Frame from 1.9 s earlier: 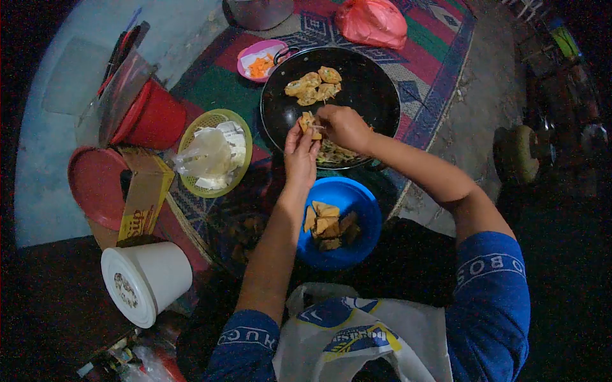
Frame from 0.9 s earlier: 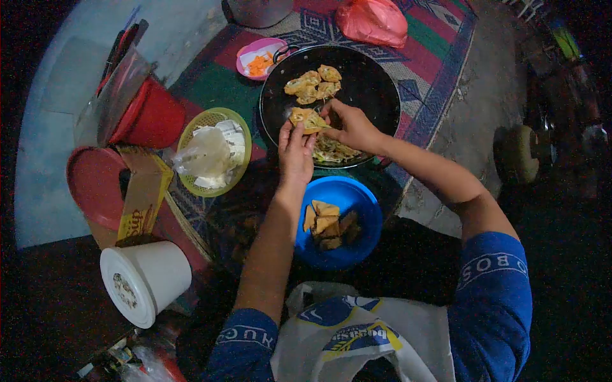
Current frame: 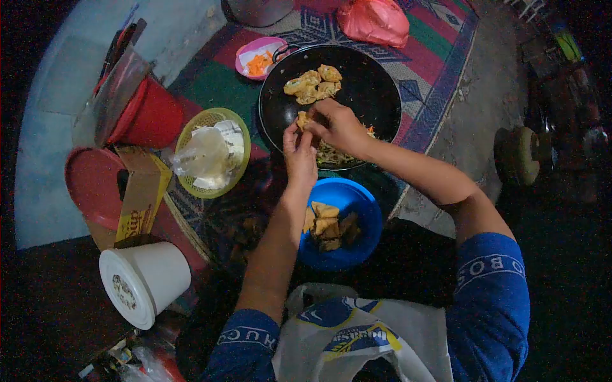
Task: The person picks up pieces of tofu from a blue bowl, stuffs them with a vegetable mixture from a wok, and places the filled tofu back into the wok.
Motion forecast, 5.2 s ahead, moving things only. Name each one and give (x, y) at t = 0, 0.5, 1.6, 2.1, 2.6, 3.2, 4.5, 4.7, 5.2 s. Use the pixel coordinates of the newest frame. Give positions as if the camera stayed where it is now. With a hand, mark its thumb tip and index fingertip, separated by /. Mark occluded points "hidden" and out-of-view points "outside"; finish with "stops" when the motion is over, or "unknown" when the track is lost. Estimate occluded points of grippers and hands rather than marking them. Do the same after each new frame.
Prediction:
fried tofu piece: (303, 121) (305, 126) (314, 132) (307, 63) (297, 70) stops
left hand: (308, 130)/(300, 121) (308, 133)/(301, 124) (315, 134)/(306, 130) (294, 131)/(288, 127) (320, 181)/(323, 179) (344, 221)/(344, 215) (288, 138)/(280, 125) (276, 140)/(270, 132) (276, 144)/(271, 133)
right hand: (315, 124)/(316, 115) (321, 127)/(315, 121) (324, 145)/(321, 127) (312, 75)/(316, 56) (323, 97)/(322, 93) (366, 177)/(359, 174) (318, 142)/(310, 130) (320, 153)/(311, 144) (321, 156)/(308, 148)

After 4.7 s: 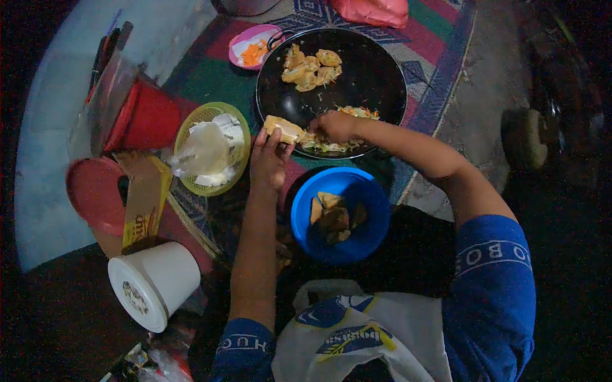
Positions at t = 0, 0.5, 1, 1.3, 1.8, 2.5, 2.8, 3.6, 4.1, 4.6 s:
fried tofu piece: (284, 130) (288, 130) (289, 132) (293, 129) (299, 121) (298, 124) (303, 125) (309, 125) stops
pinch of shredded vegetables: hidden hidden (322, 131) (326, 111) (308, 121) hidden hidden (316, 127) stops
left hand: (276, 133)/(269, 124) (277, 136)/(271, 125) (281, 138)/(275, 127) (294, 138)/(286, 125) (307, 129)/(296, 117) stops
right hand: (324, 142)/(313, 133) (325, 145)/(311, 137) (330, 136)/(319, 132) (331, 124)/(325, 116) (317, 128)/(310, 114) (323, 134)/(302, 101) (318, 120)/(308, 102) (331, 126)/(327, 117) (333, 130)/(326, 113) (343, 129)/(335, 120)

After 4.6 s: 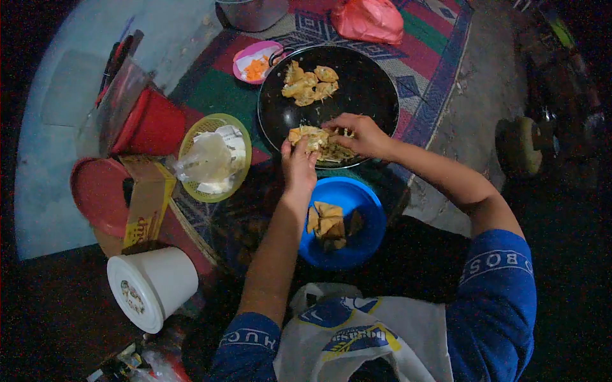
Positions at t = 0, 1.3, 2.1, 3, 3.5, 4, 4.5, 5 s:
left hand: (305, 138)/(295, 132) (319, 139)/(309, 125) (316, 137)/(306, 125) (315, 139)/(306, 126) (311, 139)/(304, 127) (311, 137)/(302, 126) (313, 138)/(306, 127) (317, 140)/(310, 130)
right hand: (336, 139)/(329, 130) (321, 132)/(320, 129) (330, 136)/(333, 126) (325, 139)/(316, 121) (325, 137)/(319, 131) (332, 137)/(330, 128) (326, 138)/(322, 129) (323, 136)/(326, 130)

